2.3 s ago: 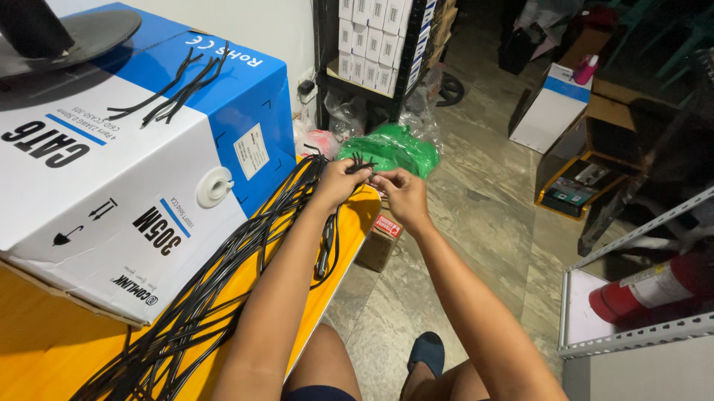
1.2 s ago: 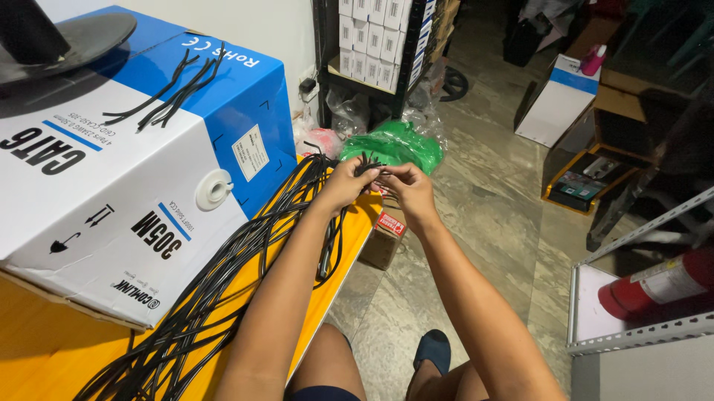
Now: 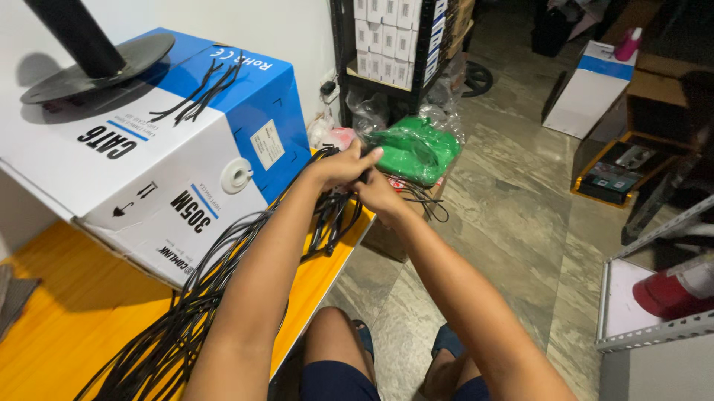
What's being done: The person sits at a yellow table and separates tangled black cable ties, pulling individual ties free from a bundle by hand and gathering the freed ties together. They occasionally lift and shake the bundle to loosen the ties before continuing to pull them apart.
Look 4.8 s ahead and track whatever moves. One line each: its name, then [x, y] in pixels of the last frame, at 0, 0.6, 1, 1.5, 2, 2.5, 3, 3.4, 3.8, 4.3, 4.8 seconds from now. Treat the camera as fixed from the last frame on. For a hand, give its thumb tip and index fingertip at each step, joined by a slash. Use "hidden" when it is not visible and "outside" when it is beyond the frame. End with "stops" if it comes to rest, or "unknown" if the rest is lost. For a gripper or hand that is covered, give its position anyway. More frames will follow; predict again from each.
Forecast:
bundle of black cable ties: [324, 217] [352, 213] [360, 202] [353, 204] [348, 201] [299, 211] [295, 223] [301, 226] [312, 221] stops
left hand: [378, 150]/[360, 141] [357, 168]/[352, 158] [355, 175]/[349, 167] [335, 155]/[334, 155] [335, 166]/[330, 172] [352, 143]/[355, 142] [349, 143]/[349, 139] [371, 148]/[372, 145] [387, 154]/[388, 152] [390, 158]/[390, 155] [395, 161]/[397, 157]
right hand: [347, 181]/[341, 168] [375, 171]/[371, 165] [385, 173]/[422, 145] [373, 141]/[365, 144] [387, 151]/[387, 144] [349, 170]/[348, 163] [367, 166]/[362, 154] [380, 159]/[379, 146] [395, 160]/[400, 154] [396, 162]/[400, 154] [400, 164]/[407, 157]

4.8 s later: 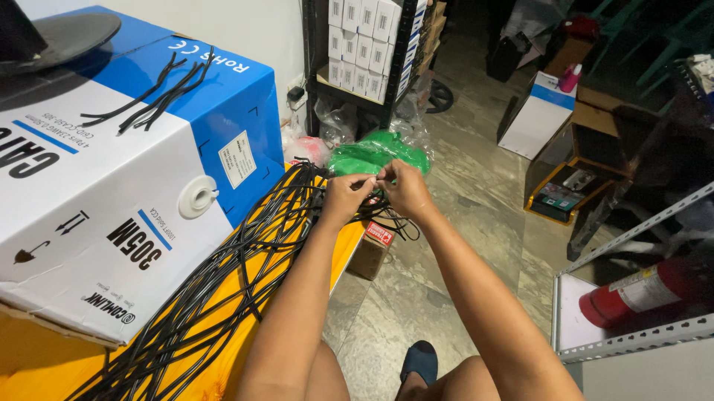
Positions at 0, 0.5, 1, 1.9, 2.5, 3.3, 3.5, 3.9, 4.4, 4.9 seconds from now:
bundle of black cable ties: [284, 245] [288, 244] [287, 242] [283, 242] [281, 241] [277, 243] [275, 241] [258, 244] [252, 243] [385, 198]
left hand: [373, 180]/[375, 175] [374, 180]/[378, 179] [375, 182]/[377, 183] [359, 170]/[363, 173] [349, 167]/[354, 168] [342, 166]/[346, 168] [349, 163]/[354, 161] [352, 229]/[335, 193] [352, 197]/[352, 184] [448, 107]/[432, 102]
right hand: [377, 182]/[385, 175] [377, 186]/[384, 177] [379, 188]/[384, 179] [371, 175]/[373, 173] [378, 177]/[377, 176] [366, 180]/[365, 171] [392, 196]/[390, 188] [409, 229]/[405, 221] [370, 241]/[363, 241] [367, 221]/[347, 207]

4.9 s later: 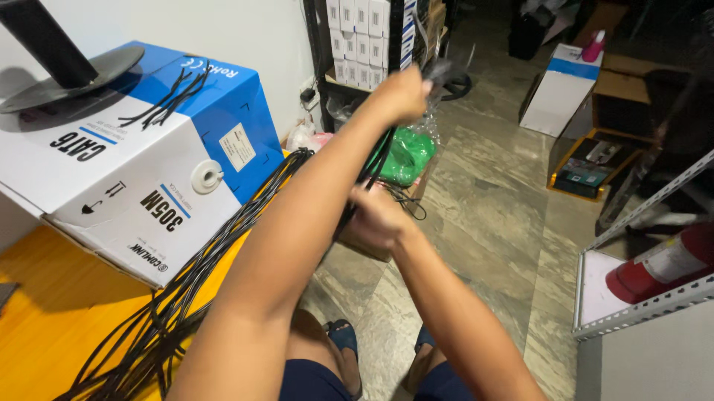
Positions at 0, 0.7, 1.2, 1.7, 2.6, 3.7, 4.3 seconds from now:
bundle of black cable ties: [370, 173] [426, 186] [429, 182] [399, 146] [422, 208] [391, 214] [410, 224]
left hand: [427, 87]/[414, 84] outside [445, 9]/[445, 18] [428, 50]/[429, 54] [436, 103]/[436, 109] [407, 118]/[412, 127] [428, 160]/[431, 170]
right hand: [346, 189]/[332, 180] [409, 270]/[422, 288] [391, 280]/[428, 258] outside/[274, 362] outside/[231, 346] [406, 187]/[405, 187] [441, 116]/[425, 124]

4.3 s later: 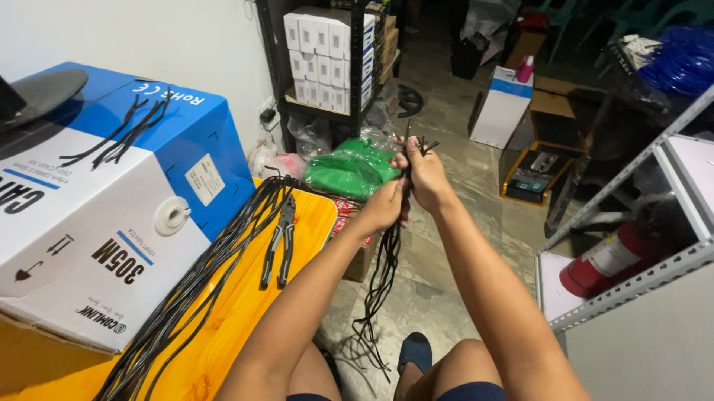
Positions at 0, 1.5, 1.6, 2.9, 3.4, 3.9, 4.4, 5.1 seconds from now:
bundle of black cable ties: [389, 245] [395, 222] [395, 222] [388, 241] [377, 211] [383, 208] [386, 196] [386, 204]
left hand: [402, 180]/[405, 190] [403, 165]/[414, 174] [403, 166]/[414, 177] [388, 118]/[391, 150] [389, 46]/[383, 77] outside/[374, 29] outside/[365, 11] [418, 96]/[414, 118]
right hand: [413, 137]/[397, 146] [409, 116]/[398, 117] [410, 115]/[400, 117] [391, 166]/[380, 176] [363, 284]/[363, 303] [378, 379]/[384, 388] [380, 379]/[383, 372] [384, 156]/[378, 175]

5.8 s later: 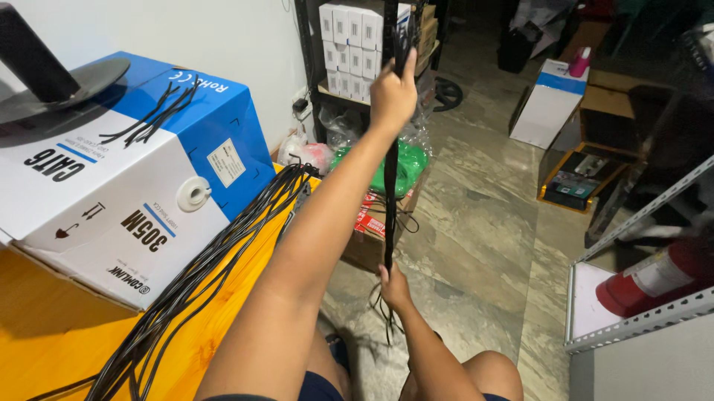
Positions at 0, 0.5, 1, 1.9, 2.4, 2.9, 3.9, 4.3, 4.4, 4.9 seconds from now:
bundle of black cable ties: [390, 189] [390, 191] [407, 199] [396, 219] [380, 197] [392, 207] [375, 198] [395, 198] [394, 200] [395, 220]
left hand: [414, 50]/[409, 59] outside/[392, 18] [441, 112]/[449, 110] [411, 128]/[416, 136] [386, 126]/[395, 128] [410, 124]/[418, 133] [391, 118]/[400, 123] [415, 118]/[426, 125] stops
right hand: [378, 257]/[380, 257] [380, 340]/[388, 349] [419, 155]/[405, 162] [424, 140]/[412, 151] [496, 88]/[481, 91] [414, 112]/[407, 125] [622, 105]/[608, 113] [486, 78]/[470, 91] [460, 91]/[445, 106] [421, 119]/[409, 116]

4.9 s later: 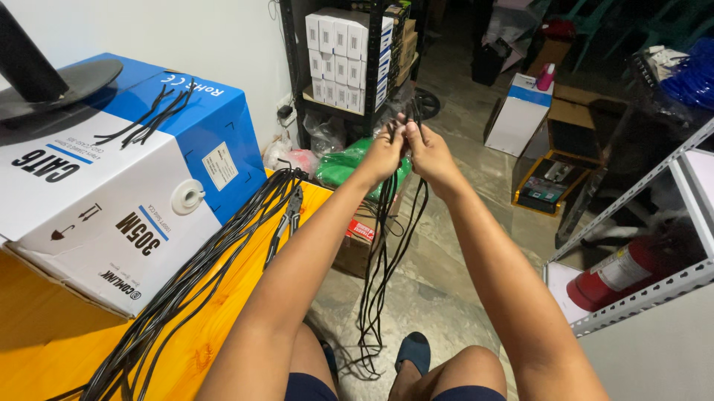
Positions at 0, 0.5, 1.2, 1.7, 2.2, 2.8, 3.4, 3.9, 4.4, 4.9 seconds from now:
bundle of black cable ties: [384, 223] [385, 218] [410, 232] [438, 218] [500, 210] [438, 218] [457, 214] [472, 205] [417, 203] [400, 203]
left hand: [405, 128]/[411, 129] [404, 133]/[416, 138] [412, 141]/[421, 154] [383, 125]/[379, 135] [363, 125]/[371, 129] [414, 129]/[422, 140] [356, 113]/[354, 105] [388, 125]/[389, 121] [429, 137]/[429, 130] [420, 133]/[422, 133]
right hand: [409, 125]/[397, 122] [446, 125]/[439, 126] [427, 119]/[429, 131] [468, 110]/[464, 129] [663, 100]/[612, 110] [434, 120]/[428, 127] [631, 118]/[588, 128] [486, 109]/[472, 123] [438, 108]/[421, 117] [430, 114]/[406, 107]

